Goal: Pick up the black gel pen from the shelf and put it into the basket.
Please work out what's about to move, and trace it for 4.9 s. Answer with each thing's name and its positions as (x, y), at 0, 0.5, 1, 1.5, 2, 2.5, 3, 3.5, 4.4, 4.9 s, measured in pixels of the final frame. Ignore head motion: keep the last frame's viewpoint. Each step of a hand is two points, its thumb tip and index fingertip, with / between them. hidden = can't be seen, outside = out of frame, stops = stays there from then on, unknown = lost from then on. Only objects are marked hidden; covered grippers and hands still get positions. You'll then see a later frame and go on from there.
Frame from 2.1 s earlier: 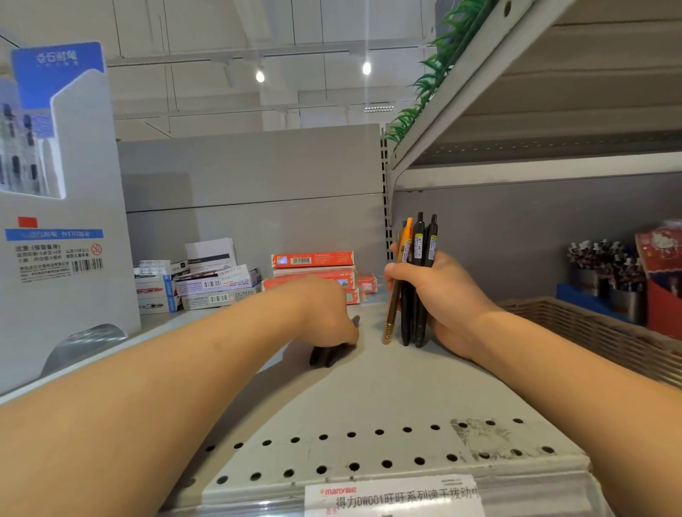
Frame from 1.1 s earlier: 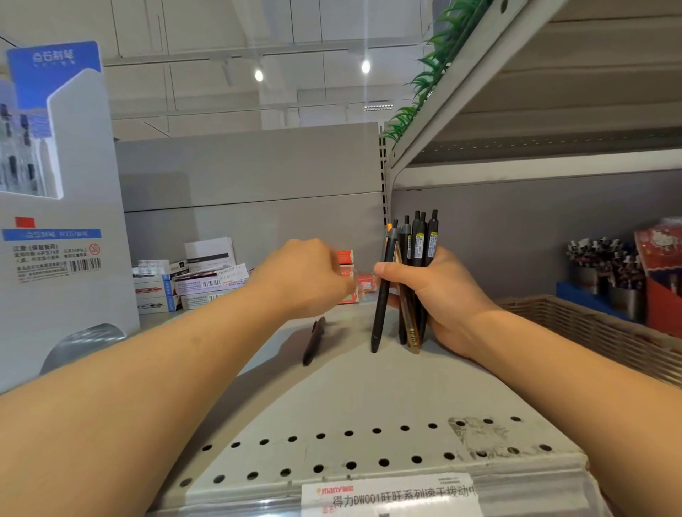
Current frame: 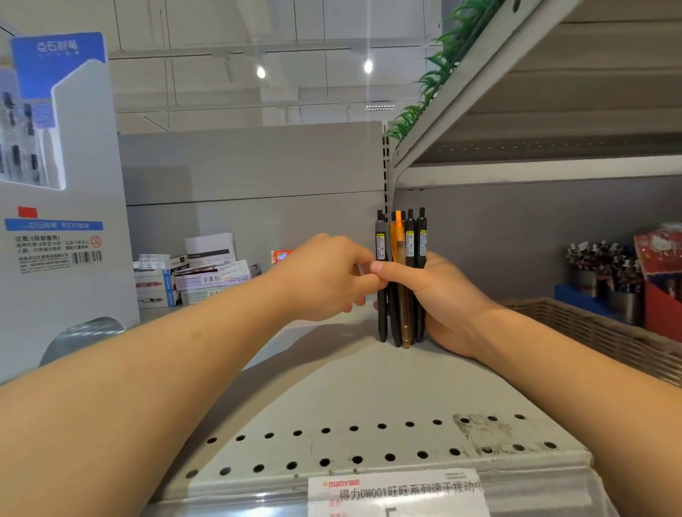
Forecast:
bunch of black and orange pens: (404, 279) (443, 259) (584, 378) (603, 436) (615, 448) stops
bunch of black gel pens: hidden hidden hidden hidden hidden (556, 337) (582, 331) (586, 342) (576, 346) (580, 345)
clear gel pen: hidden hidden hidden hidden hidden (548, 383) (562, 380) (584, 358) hidden hidden
left hand: (384, 273)/(380, 287) (411, 271)/(397, 289) (505, 355)/(483, 351) (514, 353)/(499, 336) (536, 380)/(526, 361) (554, 337)/(542, 344) (523, 379)/(507, 377) (559, 329)/(544, 327) (496, 382)/(489, 377) (532, 334)/(534, 337)
right hand: (368, 265)/(367, 258) (418, 265)/(426, 265) (621, 392)/(590, 380) (642, 458)/(568, 412) (619, 389)/(566, 379) (545, 357)/(543, 352) (541, 309)/(534, 318) (552, 334)/(526, 332) (551, 352)/(555, 356) (550, 351)/(559, 348)

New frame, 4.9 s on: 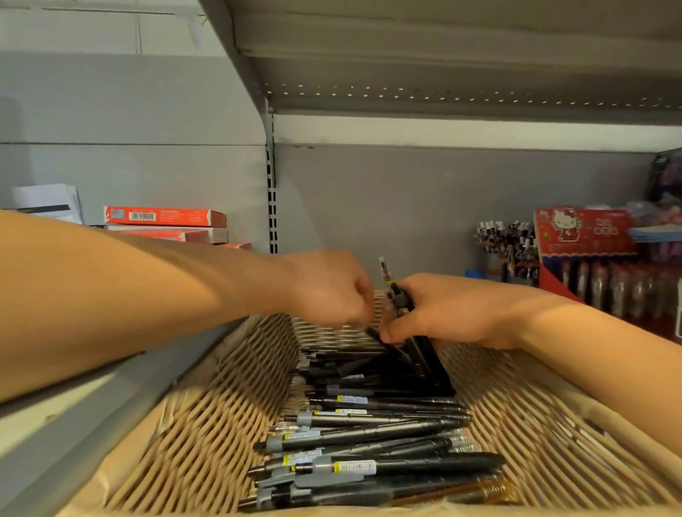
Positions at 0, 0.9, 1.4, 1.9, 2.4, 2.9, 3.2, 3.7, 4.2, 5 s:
bunch of black gel pens: (416, 333) (410, 334) (412, 330) (415, 318) (409, 335) (410, 324) (408, 317) (404, 321) (406, 320) (412, 312)
black gel pen: hidden (384, 379) (382, 336) (400, 315) hidden hidden hidden hidden hidden hidden
black gel pen: hidden hidden hidden hidden (369, 371) (389, 320) (391, 314) (389, 318) hidden hidden
left hand: (368, 316)/(373, 321) (346, 361)/(357, 369) (366, 309)/(376, 295) (352, 346)/(359, 338) (332, 375)/(344, 368) (374, 282)/(378, 293) (362, 284)/(374, 278) (344, 385)/(344, 378) (373, 306)/(377, 285) (326, 365)/(336, 358)
right hand: (382, 338)/(389, 335) (379, 338)/(382, 334) (378, 331)/(379, 325) (384, 316)/(382, 315) (381, 347)/(378, 338) (376, 328)/(372, 313) (379, 322)/(377, 309) (382, 325)/(377, 317) (377, 325)/(370, 304) (377, 321)/(379, 310)

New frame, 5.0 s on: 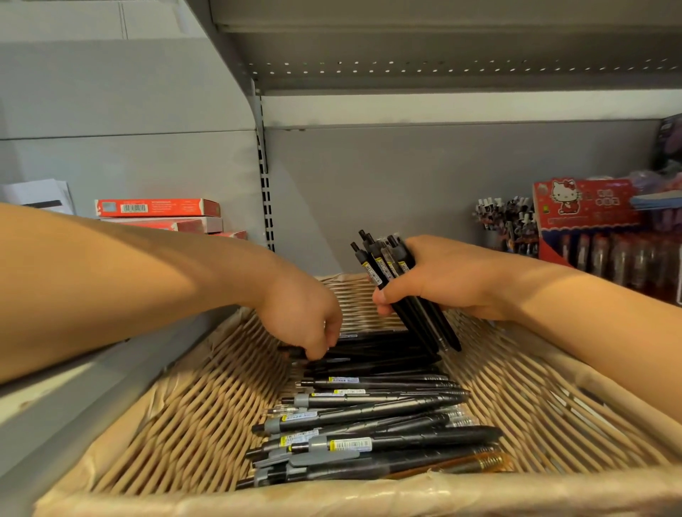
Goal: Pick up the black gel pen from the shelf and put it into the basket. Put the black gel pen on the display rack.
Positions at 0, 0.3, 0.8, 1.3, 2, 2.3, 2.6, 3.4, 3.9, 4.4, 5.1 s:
bunch of black gel pens: (407, 292) (408, 291) (411, 273) (211, 201) outside outside hidden hidden hidden hidden hidden
black gel pen: (357, 357) (370, 301) (396, 276) hidden hidden hidden hidden hidden hidden hidden hidden
left hand: (323, 348)/(333, 341) (369, 274)/(370, 265) (380, 244)/(390, 229) (250, 69)/(254, 43) (70, 57)/(27, 13) unknown
right hand: (372, 302)/(374, 292) (378, 299)/(369, 288) (377, 276)/(362, 258) (140, 172)/(146, 127) outside outside unknown

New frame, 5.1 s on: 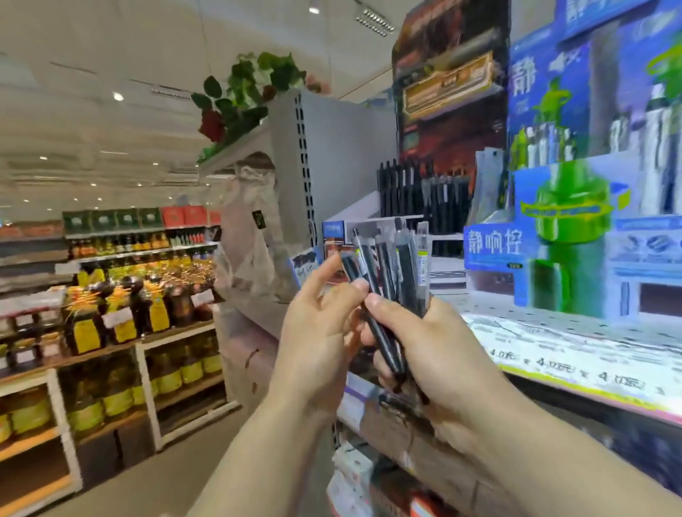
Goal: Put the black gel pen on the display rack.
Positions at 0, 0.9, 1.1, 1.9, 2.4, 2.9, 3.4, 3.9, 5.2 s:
bunch of black gel pens: (396, 298) (422, 184) (424, 184) (419, 196) (417, 187) (407, 192) (440, 175) (427, 188) (409, 198)
black gel pen: (372, 314) (348, 180) (349, 181) (352, 182) (367, 191) (369, 194) (369, 194) hidden hidden
black gel pen: hidden hidden hidden hidden hidden (385, 188) (358, 167) (370, 182) hidden
left hand: (367, 284)/(353, 254) (361, 169)/(363, 138) (359, 167)/(359, 134) (360, 162)/(357, 137) (376, 187)/(383, 151) (369, 163)/(372, 145) (350, 143)/(336, 123) (363, 148)/(367, 128) (385, 163)/(394, 150)
right hand: (365, 295)/(361, 326) (407, 189)/(404, 189) (409, 190)/(408, 190) (401, 200)/(400, 196) (401, 184)/(402, 181) (387, 196)/(387, 189) (422, 176)/(417, 172) (408, 187)/(404, 185) (384, 199)/(388, 193)

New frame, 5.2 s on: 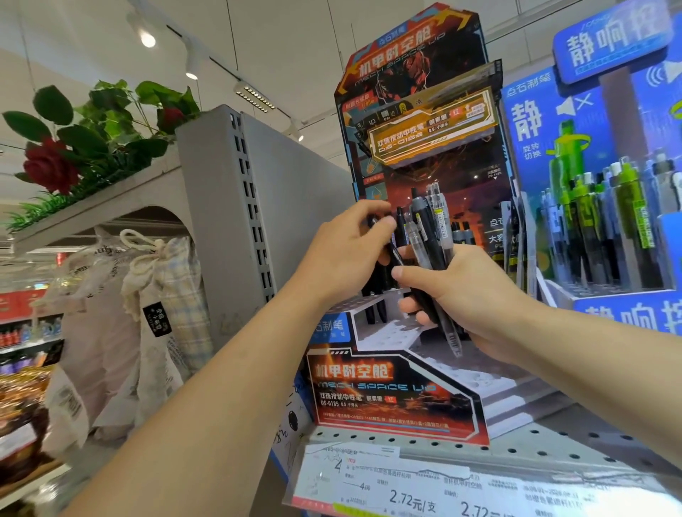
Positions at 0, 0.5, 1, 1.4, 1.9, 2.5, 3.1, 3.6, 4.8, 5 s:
bunch of black gel pens: (432, 261) (419, 258) (432, 266) (435, 273) (433, 273) (433, 267) (424, 264) (451, 238) (438, 249) (445, 249)
black gel pen: (394, 256) (388, 253) (339, 230) (341, 241) (352, 268) (359, 254) hidden hidden hidden hidden
black gel pen: hidden hidden hidden hidden hidden (399, 260) (378, 260) (324, 224) (353, 258) (351, 258)
left hand: (385, 214)/(389, 197) (387, 221)/(365, 160) (336, 200)/(330, 169) (330, 204)/(327, 180) (346, 230)/(339, 203) (363, 270)/(342, 208) (373, 235)/(367, 213) (306, 205)/(281, 166) (361, 259)/(340, 202) (364, 258)/(338, 197)
right hand: (391, 266)/(393, 256) (384, 254)/(380, 251) (398, 256)/(394, 260) (399, 269)/(392, 272) (401, 262)/(394, 267) (392, 264)/(396, 263) (386, 271)/(386, 267) (419, 223)/(416, 237) (397, 247)/(396, 244) (402, 240)/(407, 253)

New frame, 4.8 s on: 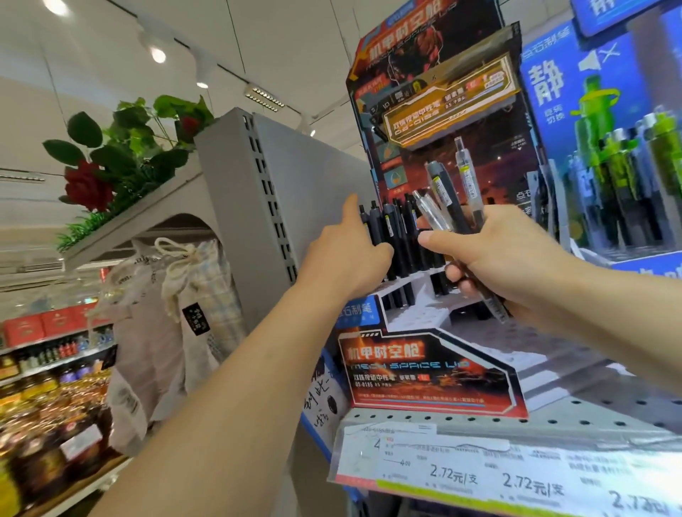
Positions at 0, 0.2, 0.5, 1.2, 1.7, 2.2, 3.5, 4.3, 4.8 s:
bunch of black gel pens: (460, 226) (467, 225) (430, 248) (445, 243) (448, 243) (446, 246) (450, 239) (452, 243) (458, 251)
clear gel pen: hidden hidden (407, 248) (372, 224) (362, 237) (374, 240) hidden hidden hidden
clear gel pen: hidden hidden hidden hidden hidden (425, 239) (378, 239) (374, 232) (385, 235)
clear gel pen: hidden hidden hidden hidden hidden hidden (434, 221) (430, 227) (429, 234)
left hand: (383, 245)/(356, 190) (385, 243)/(354, 186) (369, 211)/(367, 184) (345, 195)/(323, 160) (347, 207)/(339, 170) (376, 242)/(370, 182) (351, 203)/(338, 169) (376, 230)/(354, 169) (392, 237)/(374, 180)
right hand: (418, 229)/(417, 225) (422, 221)/(428, 234) (395, 243)/(404, 269) (413, 249)/(414, 267) (414, 244)/(420, 246) (429, 252)/(424, 261) (429, 232)/(410, 236) (435, 237)/(424, 227) (436, 245)/(427, 248)

